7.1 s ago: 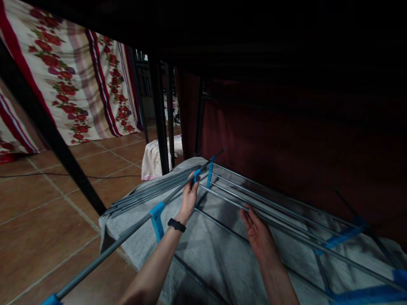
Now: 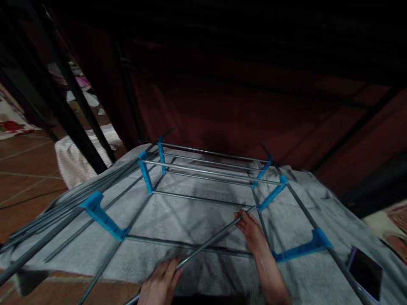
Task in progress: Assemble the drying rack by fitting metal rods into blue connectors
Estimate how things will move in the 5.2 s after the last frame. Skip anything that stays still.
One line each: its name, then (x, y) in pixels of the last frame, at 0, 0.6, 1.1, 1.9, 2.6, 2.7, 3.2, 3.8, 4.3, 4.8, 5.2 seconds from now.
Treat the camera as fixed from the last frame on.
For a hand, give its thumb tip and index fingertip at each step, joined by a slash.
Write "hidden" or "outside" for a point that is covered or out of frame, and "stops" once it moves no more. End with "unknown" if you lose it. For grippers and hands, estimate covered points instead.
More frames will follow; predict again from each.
drying rack frame with blue connectors: (203, 212) (203, 212) (203, 212) (203, 212) (202, 207) (202, 207) (204, 213) (204, 213) (203, 211) (196, 203) (196, 202)
gray metal rod: (198, 250) (190, 202) (197, 190) (197, 182) (198, 180) (198, 178) (208, 180) (211, 189) (210, 185) (207, 183) (205, 183)
left hand: (176, 271)/(182, 261) (210, 206)/(219, 200) (213, 194)/(222, 190) (224, 188)/(226, 185) (222, 188)/(231, 185) (222, 187)/(231, 184) (223, 188)/(228, 185) (191, 199)/(198, 185) (149, 184)/(142, 178) (152, 181)/(151, 173) (152, 180)/(151, 170)
right hand: (244, 212)/(241, 214) (257, 193)/(256, 195) (257, 188)/(256, 190) (274, 201)/(278, 198) (274, 200)/(275, 190) (274, 200)/(275, 190) (269, 206)/(280, 199) (232, 205)/(227, 195) (192, 192)/(181, 184) (151, 182)/(150, 179) (151, 180)/(149, 180)

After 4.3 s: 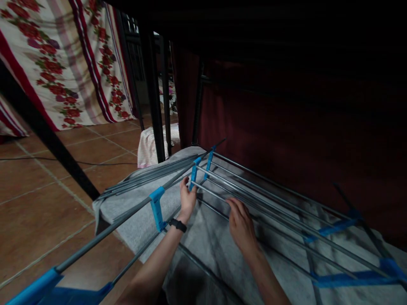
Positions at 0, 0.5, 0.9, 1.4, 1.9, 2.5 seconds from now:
drying rack frame with blue connectors: (235, 237) (230, 225) (230, 223) (229, 223) (232, 225) (234, 227)
gray metal rod: (258, 216) (252, 210) (251, 209) (250, 208) (254, 205) (259, 202)
left hand: (194, 186)/(190, 178) (197, 184)/(197, 175) (197, 184)/(198, 173) (197, 180)/(197, 174) (199, 180)/(199, 175) (201, 185)/(202, 179)
right hand: (234, 214)/(224, 200) (197, 185)/(195, 182) (197, 183)/(195, 183) (197, 184)/(193, 179) unknown

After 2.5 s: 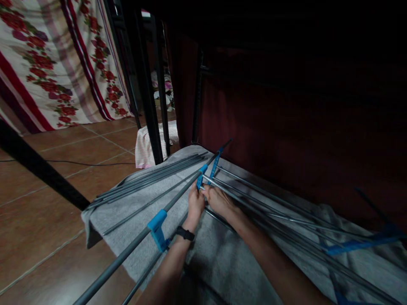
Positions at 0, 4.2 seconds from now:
drying rack frame with blue connectors: (240, 239) (246, 247)
gray metal rod: (280, 200) (303, 178)
left hand: (203, 191)/(204, 185) (230, 146)/(225, 146)
right hand: (204, 192)/(203, 189) (289, 176)/(280, 171)

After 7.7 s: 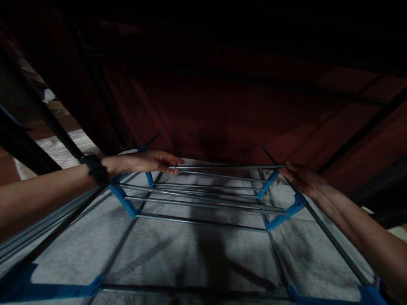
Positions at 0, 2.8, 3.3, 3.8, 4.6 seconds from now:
gray metal rod: (223, 166) (148, 177) (173, 156) (184, 157) (198, 158)
left hand: (176, 173)/(183, 167) (90, 188)/(101, 181) (205, 161)/(208, 159) unknown
right hand: (287, 163)/(287, 167) (252, 170)/(253, 164) (269, 162)/(268, 160) (281, 169)/(284, 172) (277, 168)/(281, 174)

